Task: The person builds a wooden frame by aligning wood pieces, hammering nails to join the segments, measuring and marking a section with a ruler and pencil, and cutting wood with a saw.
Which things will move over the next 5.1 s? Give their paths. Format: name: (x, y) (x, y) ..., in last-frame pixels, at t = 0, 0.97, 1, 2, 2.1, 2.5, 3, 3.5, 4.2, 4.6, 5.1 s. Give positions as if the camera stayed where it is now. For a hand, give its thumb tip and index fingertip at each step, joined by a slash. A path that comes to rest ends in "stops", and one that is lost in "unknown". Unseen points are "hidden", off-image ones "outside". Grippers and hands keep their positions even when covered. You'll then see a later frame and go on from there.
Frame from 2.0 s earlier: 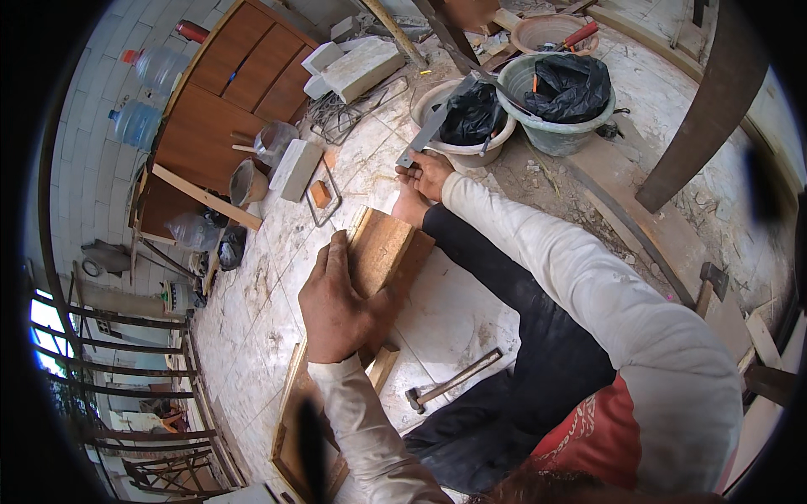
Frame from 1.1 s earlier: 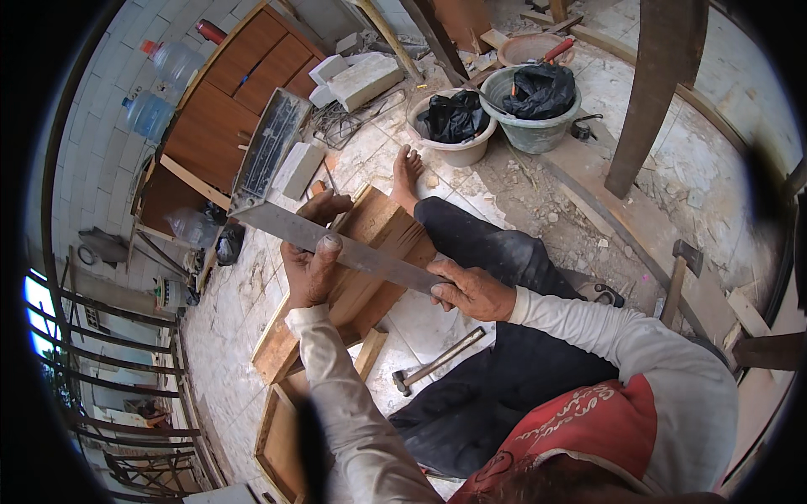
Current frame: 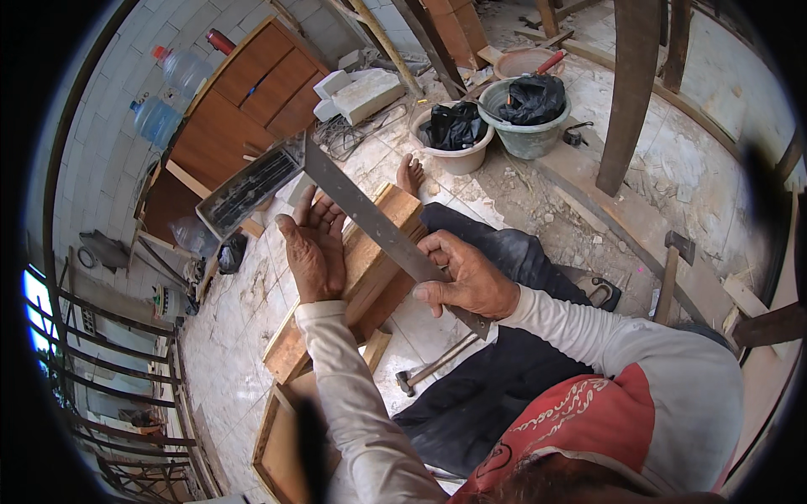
metal try square: (353, 204) (422, 217) (424, 218) (420, 227) (419, 225) (412, 218) (412, 233) (414, 220) (411, 214) stops
orange carpenter pencil: hidden hidden hidden hidden hidden (475, 139) (538, 237) (534, 234) (453, 191) (442, 190) (444, 193)
wooden frame with plywood panel: (357, 280) (366, 272) (367, 273) (372, 256) (369, 258) (363, 259) (362, 266) (362, 260) stops
left hand: (271, 224)/(310, 194) (341, 202)/(322, 196) (342, 203)/(323, 198) (346, 212)/(332, 200) (348, 213)/(331, 201) (347, 212)/(327, 202) (341, 223)/(326, 210) (347, 219)/(330, 205) (350, 214)/(331, 202) (348, 215)/(330, 202) (339, 218)/(328, 205)
right hand: (417, 288)/(408, 260) (470, 255)/(451, 236) (472, 256)/(453, 238) (470, 146)/(471, 144) (471, 146)/(471, 146) (483, 144)/(479, 134) (544, 258)/(536, 252) (534, 257)/(529, 249) (425, 187)/(422, 179) (414, 188)/(413, 182) (415, 190)/(414, 178)

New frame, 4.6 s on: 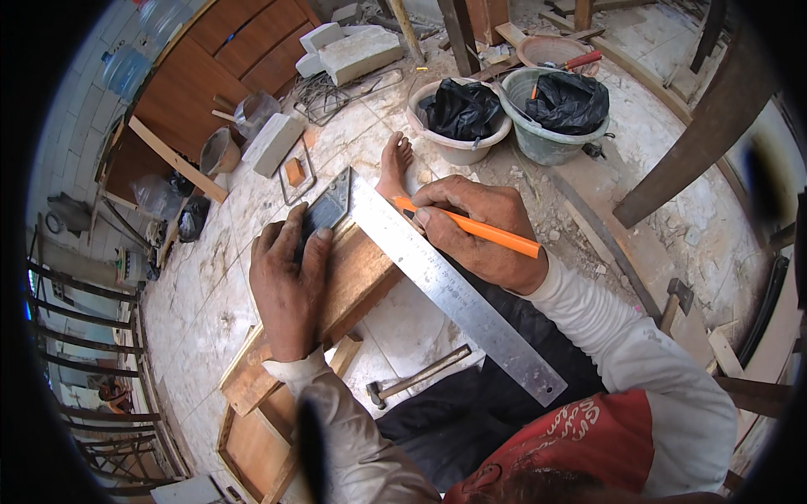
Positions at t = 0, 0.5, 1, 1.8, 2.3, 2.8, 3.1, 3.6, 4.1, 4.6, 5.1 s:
metal try square: (416, 260) (402, 261) (394, 268) (387, 270) (391, 267) (404, 260) (407, 253) (408, 250) (409, 249) (408, 251) (496, 110)
orange carpenter pencil: (467, 227) (461, 241) (457, 248) (452, 250) (456, 245) (449, 224) (456, 219) (457, 210) (459, 220) (521, 238) (545, 185)
left hand: (324, 233)/(301, 209) (311, 238)/(296, 213) (311, 232)/(294, 209) (303, 234)/(289, 208) (308, 234)/(292, 209) (312, 233)/(295, 204) (309, 231)/(295, 203) (314, 229)/(295, 203) (312, 226)/(294, 198) (312, 225)/(293, 199) (346, 231)/(272, 167)
right hand: (428, 219)/(424, 204) (429, 221)/(427, 200) (430, 218)/(430, 206) (429, 224)/(423, 202) (429, 215)/(427, 205) (414, 205)/(413, 200) (414, 204)/(408, 198) (414, 207)/(410, 199) (421, 217)/(418, 208) (477, 253)/(471, 248) (508, 196)/(487, 172)

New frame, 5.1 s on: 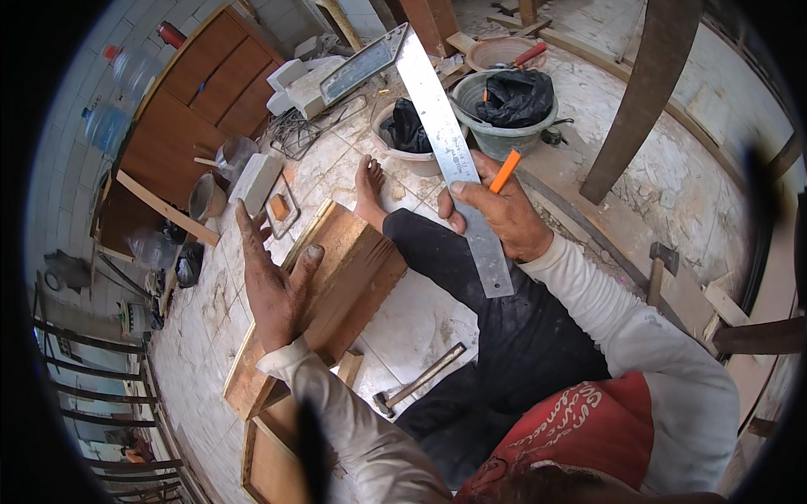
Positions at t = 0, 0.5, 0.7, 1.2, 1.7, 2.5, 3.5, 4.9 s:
metal try square: (436, 120) (433, 145) stops
orange carpenter pencil: (501, 178) (483, 187) stops
wooden frame with plywood panel: (325, 292) (331, 294) (341, 286) (344, 285) (342, 301) (282, 307) (281, 278) (288, 268)
hand saw: hidden (561, 292) (561, 292) (561, 292) (561, 292) (561, 292) (467, 228) (273, 147)
left hand: (322, 246)/(253, 200) (336, 265)/(296, 215) (313, 248)/(279, 211) (303, 232)/(269, 203) (321, 227)/(284, 208) (236, 221)/(226, 204) (307, 210)/(280, 193) (302, 182)/(289, 193)
right hand: (457, 192)/(437, 175) (491, 179)/(501, 152) (572, 277)/(576, 255) (576, 319)/(566, 303) (452, 254)/(448, 230) (366, 214)/(360, 195) (580, 329)/(583, 312) (412, 219)/(408, 172)

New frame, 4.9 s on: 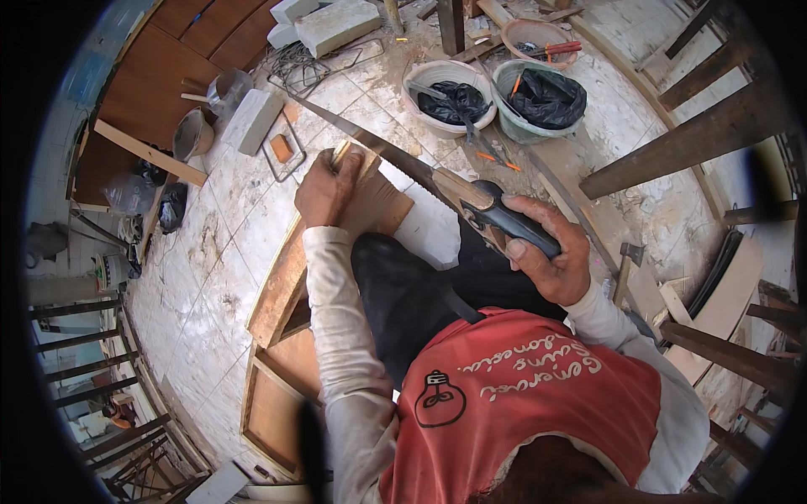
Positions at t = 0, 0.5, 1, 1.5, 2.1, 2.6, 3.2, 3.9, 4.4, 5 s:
hand saw: (416, 170) (420, 177) (443, 195) (436, 184) (425, 169) (427, 185) (436, 197) (427, 192) (418, 183) (437, 210)
left hand: (357, 153)/(329, 155) (366, 160)/(327, 154) (371, 165)/(326, 152) (350, 150)/(325, 155) (358, 155)/(329, 153) (361, 159)/(319, 153) (362, 159)/(321, 151) (371, 177)/(328, 161) (360, 172)/(323, 156) (348, 171)/(312, 151)
right hand: (514, 245)/(509, 203) (513, 246)/(507, 211) (542, 275)/(537, 242) (531, 254)/(526, 213) (517, 239)/(512, 199) (520, 255)/(515, 218) (532, 277)/(529, 244) (518, 274)/(520, 241) (512, 261)/(510, 229) (530, 295)/(529, 260)

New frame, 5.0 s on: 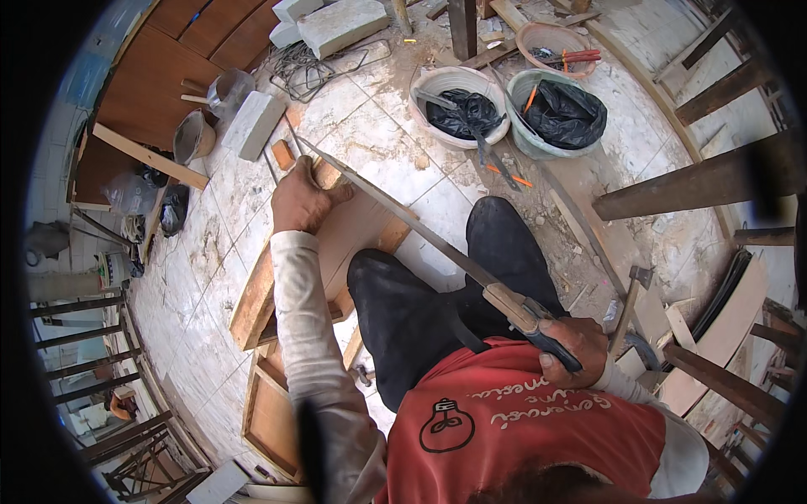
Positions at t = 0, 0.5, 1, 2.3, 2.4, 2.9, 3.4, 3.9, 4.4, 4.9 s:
wooden frame with plywood panel: (328, 249) (329, 242) (332, 236) (322, 230) (322, 230) (322, 229) (321, 231) (319, 235) (314, 233) (312, 231)
hand saw: (444, 247) (447, 245) (432, 240) (421, 222) (420, 222) (409, 209) (382, 182) (340, 150) (329, 146) (336, 162)
left hand: (349, 193)/(311, 169) (344, 193)/(308, 162) (331, 181)/(299, 152) (316, 170)/(293, 149) (317, 170)/(295, 149) (318, 171)/(294, 148) (311, 168)/(292, 148) stops
right hand: (536, 346)/(539, 316) (541, 345)/(544, 313) (509, 339)/(513, 306) (503, 328)/(506, 291) (491, 320)/(492, 281) (475, 299)/(471, 259) (437, 277)/(434, 235) (400, 250)/(394, 206) (382, 240)/(373, 198) (391, 262)/(384, 225)

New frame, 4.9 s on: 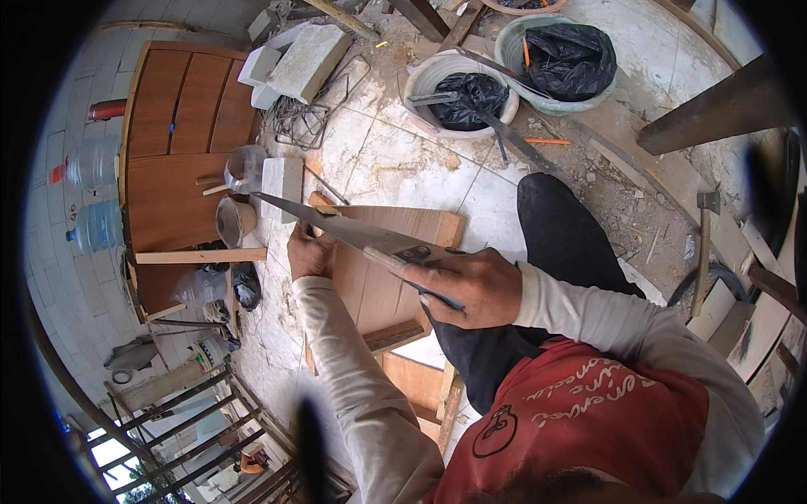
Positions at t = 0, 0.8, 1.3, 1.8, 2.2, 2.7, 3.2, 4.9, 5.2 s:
wooden frame with plywood panel: (372, 280) (378, 283) (375, 280) (374, 271) (376, 276) (377, 280) (376, 276) (387, 284) (394, 291)
hand saw: (356, 234) (330, 227) (329, 222) (361, 227) (331, 218) (346, 226) (378, 235) (418, 223) (420, 264)
left hand: (342, 226)/(319, 213) (345, 229)/(317, 214) (339, 231)/(316, 218) (334, 231)/(316, 216) (342, 234)/(319, 220) (353, 236)/(322, 226) (348, 234)/(318, 218) (369, 251)/(339, 234) (389, 259)/(347, 245)
right hand: (446, 304)/(425, 277) (422, 278)/(396, 250) (422, 281)/(397, 253) (442, 287)/(416, 255) (421, 275)/(393, 245) (439, 279)/(409, 251) (476, 286)/(447, 258) (526, 286)/(506, 245) (523, 333)/(507, 298)

